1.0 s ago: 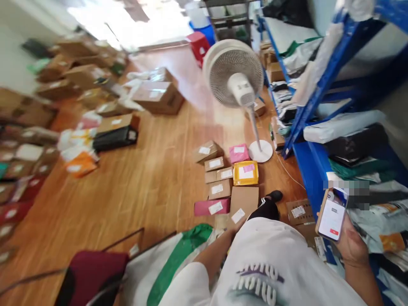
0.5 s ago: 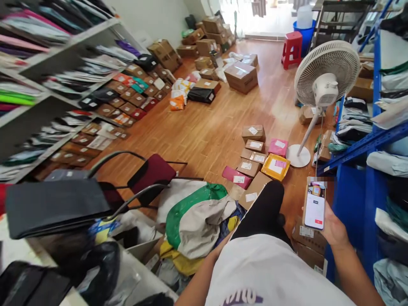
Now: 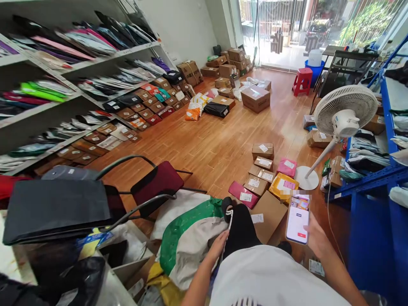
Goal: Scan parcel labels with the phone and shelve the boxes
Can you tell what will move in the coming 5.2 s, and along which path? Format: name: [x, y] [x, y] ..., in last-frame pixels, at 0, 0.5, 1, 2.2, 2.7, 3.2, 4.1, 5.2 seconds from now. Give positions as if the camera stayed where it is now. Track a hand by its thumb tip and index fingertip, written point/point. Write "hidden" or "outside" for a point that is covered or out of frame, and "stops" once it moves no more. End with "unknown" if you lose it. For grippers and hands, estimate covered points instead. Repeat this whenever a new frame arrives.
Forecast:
smartphone with lit screen: [298, 218] [188, 154] [167, 131] [199, 78] [198, 95] [195, 129] [201, 139] [206, 134]
left hand: [234, 228]/[238, 228] [172, 148]/[193, 148] [154, 129]/[173, 128] [188, 79]/[205, 80] [192, 90]/[207, 100] [190, 119]/[200, 133] [193, 128]/[208, 145] [198, 122]/[212, 140]
right hand: [302, 225]/[299, 208] [187, 151]/[195, 149] [166, 131]/[174, 126] [195, 76]/[204, 77] [189, 90]/[203, 97] [190, 124]/[199, 134] [201, 138]/[207, 143] [205, 136]/[210, 140]

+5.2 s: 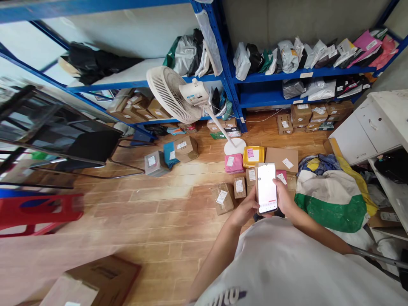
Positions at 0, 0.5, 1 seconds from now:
left hand: [259, 209]/[267, 179] [261, 200]/[262, 180] [255, 210]/[262, 176]
right hand: [271, 180]/[268, 180] [271, 193]/[269, 176] [273, 194]/[268, 176]

